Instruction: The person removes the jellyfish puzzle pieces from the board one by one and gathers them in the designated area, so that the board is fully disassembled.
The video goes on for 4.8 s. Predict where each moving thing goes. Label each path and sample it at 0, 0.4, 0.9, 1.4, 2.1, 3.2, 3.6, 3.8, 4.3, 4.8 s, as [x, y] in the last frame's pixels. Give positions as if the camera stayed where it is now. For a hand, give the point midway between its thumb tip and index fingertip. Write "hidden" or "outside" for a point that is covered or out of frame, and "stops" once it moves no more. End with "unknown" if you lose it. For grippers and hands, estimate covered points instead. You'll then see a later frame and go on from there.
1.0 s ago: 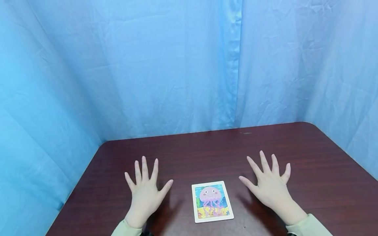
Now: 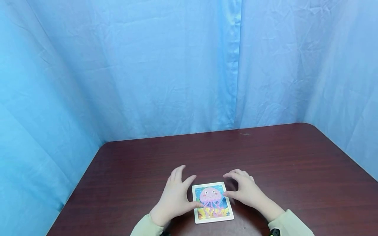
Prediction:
left hand: [202, 189] [210, 200] [214, 209] [214, 210] [214, 209] [215, 210] [215, 210] [215, 210] stops
right hand: [225, 184] [223, 188] [223, 191] [223, 192] [223, 192] [221, 190] stops

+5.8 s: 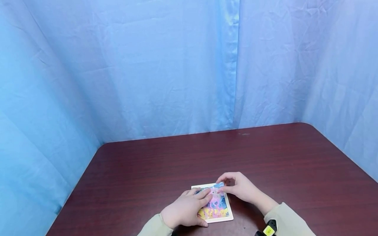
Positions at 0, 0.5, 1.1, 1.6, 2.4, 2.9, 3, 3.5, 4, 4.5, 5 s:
blue and pink corner puzzle piece: [219, 187] [229, 185] [250, 183] [262, 180] [269, 180] stops
right hand: [220, 186] [229, 184] [250, 180] [262, 179] [268, 178] [269, 179] [269, 180] [269, 179] [270, 178] [261, 178] [239, 183]

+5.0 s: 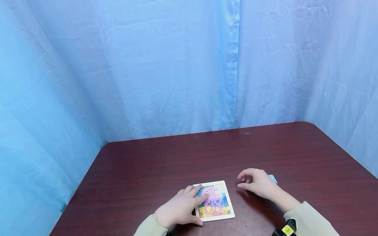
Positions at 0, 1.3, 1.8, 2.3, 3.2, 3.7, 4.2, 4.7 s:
pink puzzle piece with jellyfish eye: [209, 191] [209, 191] [209, 191] [209, 190] [209, 189] [209, 188] [217, 184] [230, 183]
right hand: [240, 182] [215, 190] [215, 191] [214, 190] [214, 190] [214, 185] [218, 181] [230, 180]

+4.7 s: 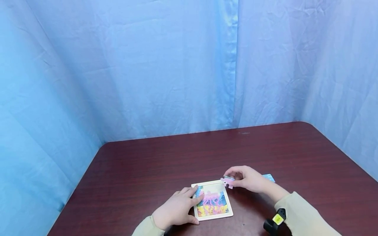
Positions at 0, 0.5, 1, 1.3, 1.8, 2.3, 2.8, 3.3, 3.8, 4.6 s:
pink puzzle piece with jellyfish eye: [229, 182] [244, 178] [252, 176] [254, 179] stops
right hand: [229, 179] [243, 176] [251, 174] [253, 177] [253, 177] [254, 176] [254, 177] [252, 176] [243, 179] unknown

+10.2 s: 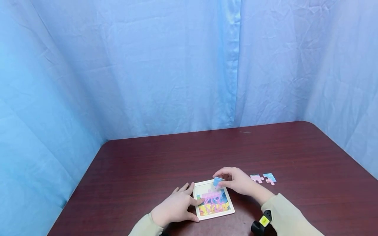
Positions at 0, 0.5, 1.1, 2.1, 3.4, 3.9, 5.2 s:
mostly blue corner puzzle piece: [219, 182] [230, 182] [240, 180] stops
right hand: [218, 180] [229, 180] [240, 179] [242, 180] [243, 179] [243, 179] [233, 186]

